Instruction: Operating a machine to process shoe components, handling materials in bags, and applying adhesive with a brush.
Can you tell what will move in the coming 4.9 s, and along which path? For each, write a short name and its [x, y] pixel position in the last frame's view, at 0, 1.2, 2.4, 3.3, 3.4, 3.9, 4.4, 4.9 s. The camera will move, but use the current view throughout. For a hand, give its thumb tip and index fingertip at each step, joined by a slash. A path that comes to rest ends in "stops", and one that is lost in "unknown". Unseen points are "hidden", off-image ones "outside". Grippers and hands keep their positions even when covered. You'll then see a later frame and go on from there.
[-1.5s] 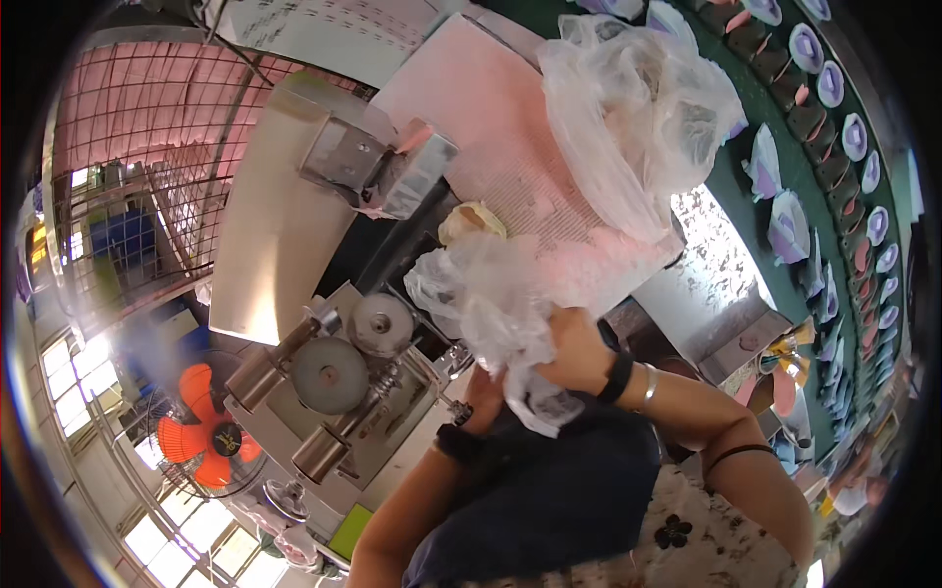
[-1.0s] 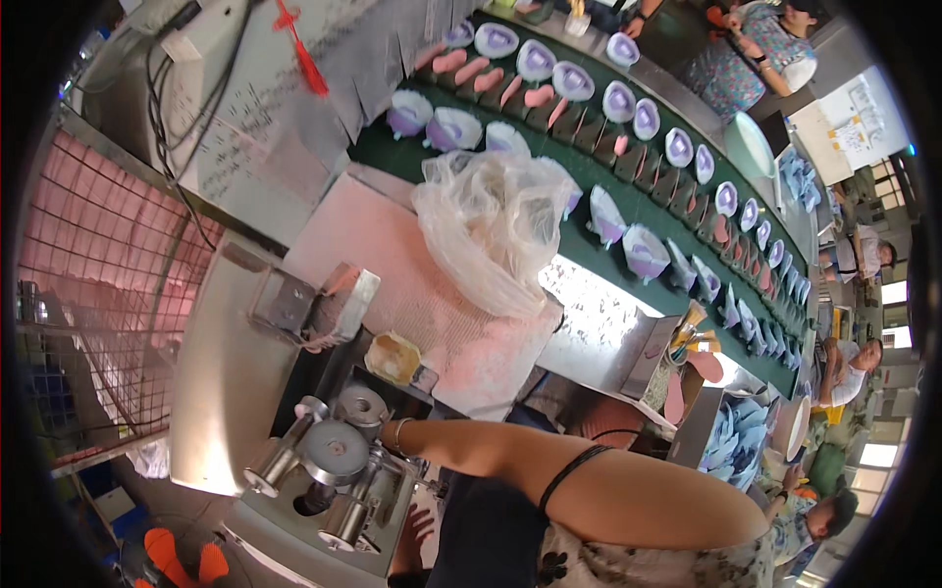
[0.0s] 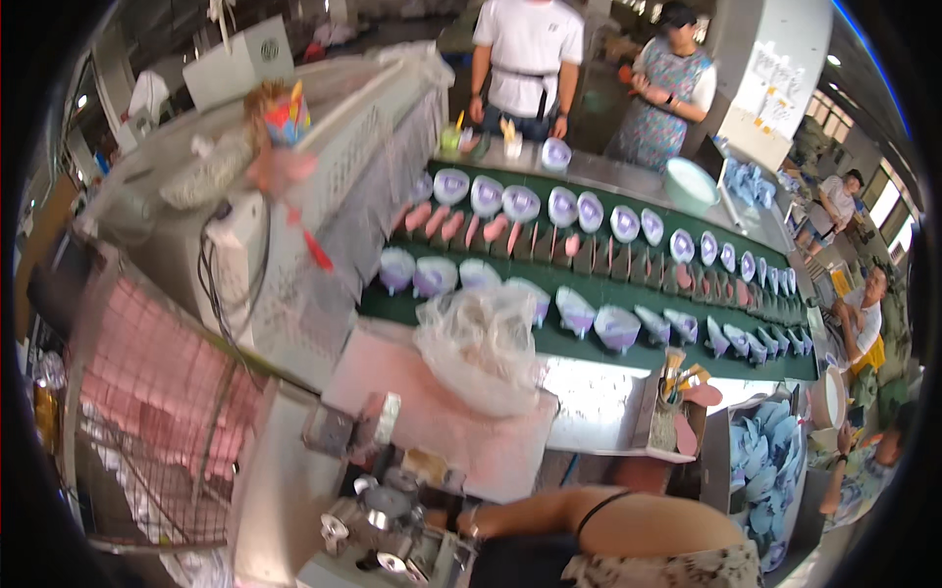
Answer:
large translucent plastic bag: [480, 347] [519, 527] [482, 495] [393, 523] [392, 543] [394, 534] [397, 534] [360, 518]
left hand: [449, 536]/[457, 528] [497, 532]/[490, 515] [483, 587]/[462, 574] outside unknown
right hand: [470, 539]/[465, 540] [541, 497]/[527, 491] [483, 487]/[470, 482] [419, 555]/[390, 544] [419, 578]/[400, 574] [414, 568]/[406, 567] [425, 566]/[421, 566] [413, 452]/[403, 453]

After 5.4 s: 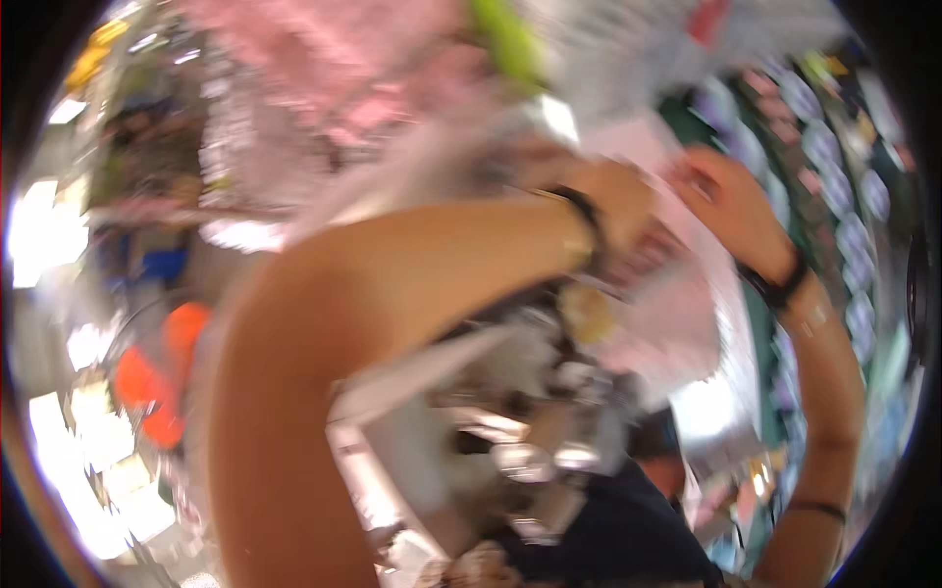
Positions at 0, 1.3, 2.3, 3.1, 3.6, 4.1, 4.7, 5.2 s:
clump of pinkish dried glue scraps: hidden hidden [566, 179] [529, 221] [568, 209] [626, 146] [581, 172] [586, 184]
left hand: [629, 248]/[622, 229] [616, 221]/[613, 210] [566, 185]/[553, 177] [518, 233]/[505, 221] [561, 222]/[556, 213] [623, 147]/[627, 161] [575, 172]/[569, 188] [575, 184]/[565, 199]
right hand: [680, 187]/[677, 177] [672, 191]/[669, 184] [643, 223]/[638, 221] [677, 234]/[673, 233] [685, 212]/[688, 200] [634, 160]/[639, 150] [701, 282]/[682, 252] [696, 253]/[683, 245]

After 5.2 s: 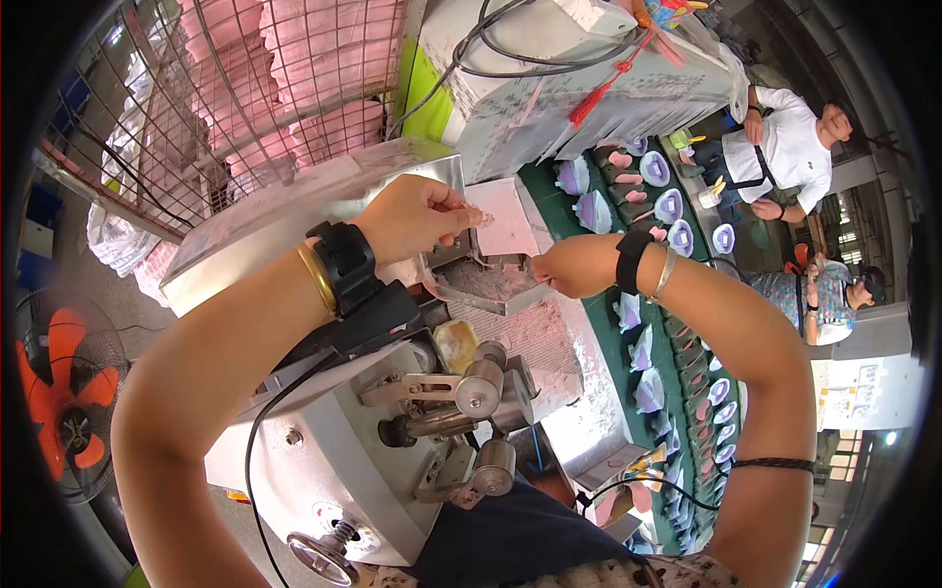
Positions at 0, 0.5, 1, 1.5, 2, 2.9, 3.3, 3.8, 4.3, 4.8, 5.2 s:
clump of pinkish dried glue scraps: [486, 219] [482, 216] [472, 207] [469, 205] [487, 209] [492, 229] [502, 228] [494, 194] [445, 190] [436, 177] [426, 189]
left hand: [479, 217]/[466, 230] [478, 216]/[467, 228] [466, 211]/[456, 225] [462, 206]/[452, 221] [481, 209]/[467, 223] [484, 229]/[473, 237] [496, 224]/[486, 234] [491, 190]/[487, 208] [449, 189]/[446, 210] [437, 167]/[422, 218] [431, 178]/[406, 228]
right hand: [559, 280]/[547, 276] [539, 280]/[538, 278] [555, 285]/[551, 281] [532, 325]/[524, 309] [553, 293]/[532, 277] [509, 304]/[513, 306] [520, 236]/[512, 233] [529, 270]/[511, 196] [542, 257]/[494, 255] [517, 265]/[482, 252] [519, 259]/[484, 253]

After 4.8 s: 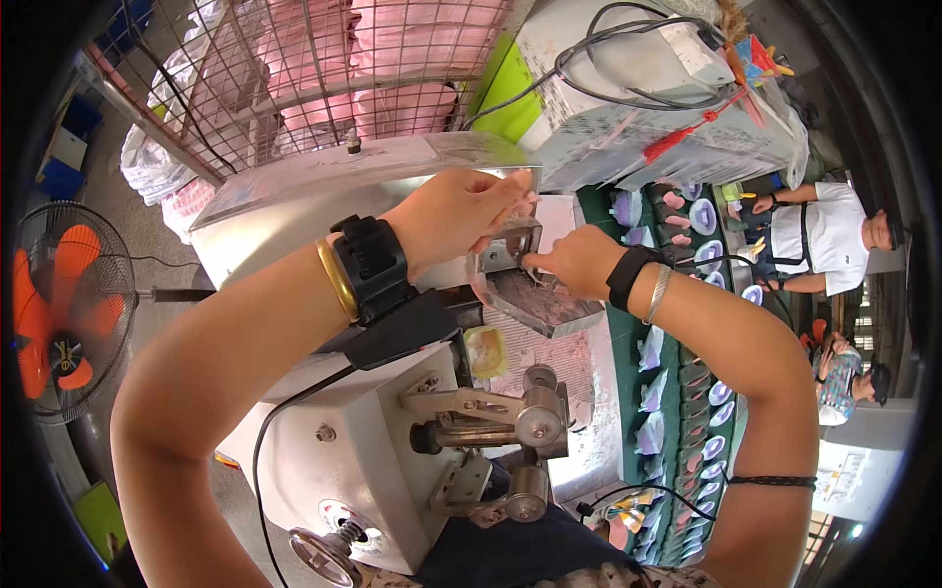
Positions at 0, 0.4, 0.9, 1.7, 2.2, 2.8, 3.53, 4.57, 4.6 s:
clump of pinkish dried glue scraps: [524, 187] [510, 196] [505, 200] [498, 207] [506, 190] [499, 216] [569, 254] [406, 211] [404, 213]
left hand: [527, 176]/[500, 225] [517, 186]/[481, 232] [517, 191]/[494, 233] [499, 186]/[474, 238] [503, 175]/[474, 223] [506, 209]/[481, 245] [567, 257]/[567, 242] [407, 202]/[398, 227] [405, 202]/[397, 227]
right hand: [566, 287]/[534, 266] [569, 283]/[535, 268] [552, 278]/[536, 275] [516, 282]/[518, 282] [530, 261]/[531, 260] [549, 228]/[545, 218] [578, 257]/[590, 247] [576, 267]/[539, 225] [578, 266]/[540, 224]

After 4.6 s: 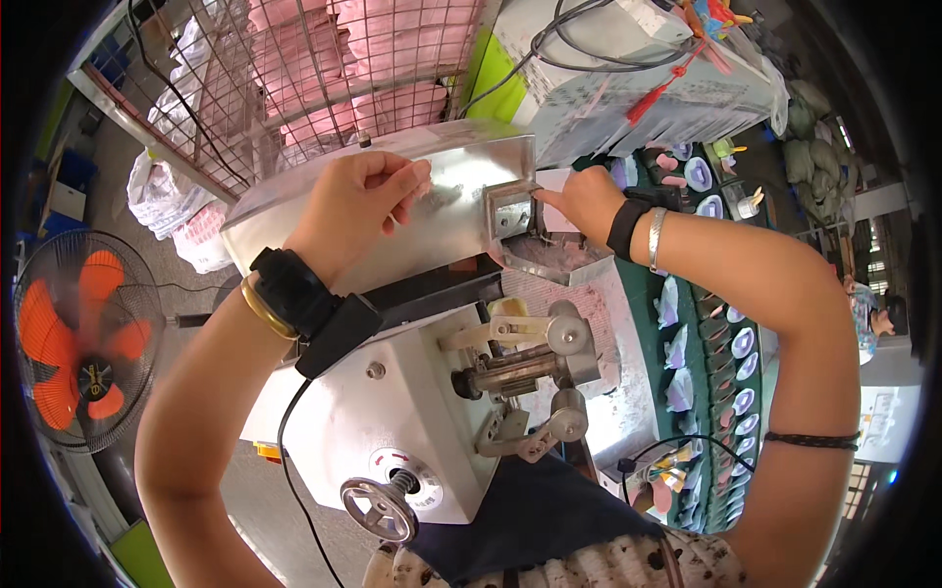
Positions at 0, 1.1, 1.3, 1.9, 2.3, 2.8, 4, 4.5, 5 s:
clump of pinkish dried glue scraps: [424, 179] [408, 185] [402, 184] [450, 174] [470, 188] hidden [507, 232] [509, 238] [507, 228]
left hand: [424, 168]/[418, 193] [409, 170]/[404, 195] [402, 173]/[399, 199] [453, 162]/[446, 182] [470, 176]/[464, 187] [522, 227]/[526, 206] [507, 231]/[498, 227] [510, 237]/[502, 234] [512, 226]/[503, 227]
right hand: [583, 225]/[543, 191] [562, 212]/[545, 198] [549, 208]/[542, 201] [535, 235]/[527, 227] [532, 225]/[533, 219] [547, 218]/[550, 200] [527, 228]/[526, 221] [530, 236]/[522, 226] [549, 217]/[549, 205]

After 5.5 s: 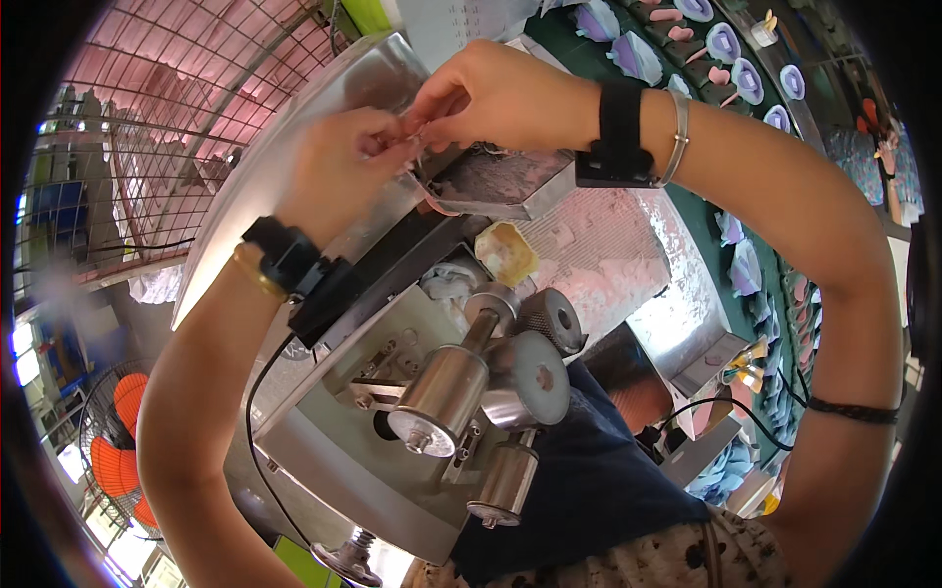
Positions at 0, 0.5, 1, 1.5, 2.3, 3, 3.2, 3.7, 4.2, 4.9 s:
clump of pinkish dried glue scraps: [414, 144] [399, 179] [394, 186] [377, 142] [372, 147] [367, 153] [436, 152] hidden hidden hidden
left hand: [411, 146]/[403, 139] [396, 181]/[394, 178] [391, 184]/[391, 179] [379, 135]/[376, 122] [244, 39]/[267, 61] [365, 132]/[367, 132] [423, 145]/[435, 137] [411, 198]/[407, 202] [398, 172]/[391, 169] [389, 131]/[400, 131]
right hand: [435, 134]/[428, 115] [437, 156]/[412, 152] [438, 161]/[418, 162] [399, 132]/[395, 120] [432, 150]/[445, 158] [681, 254]/[664, 251] [668, 297]/[656, 296] [649, 294]/[639, 295] [659, 287]/[650, 287] [649, 278]/[640, 279]

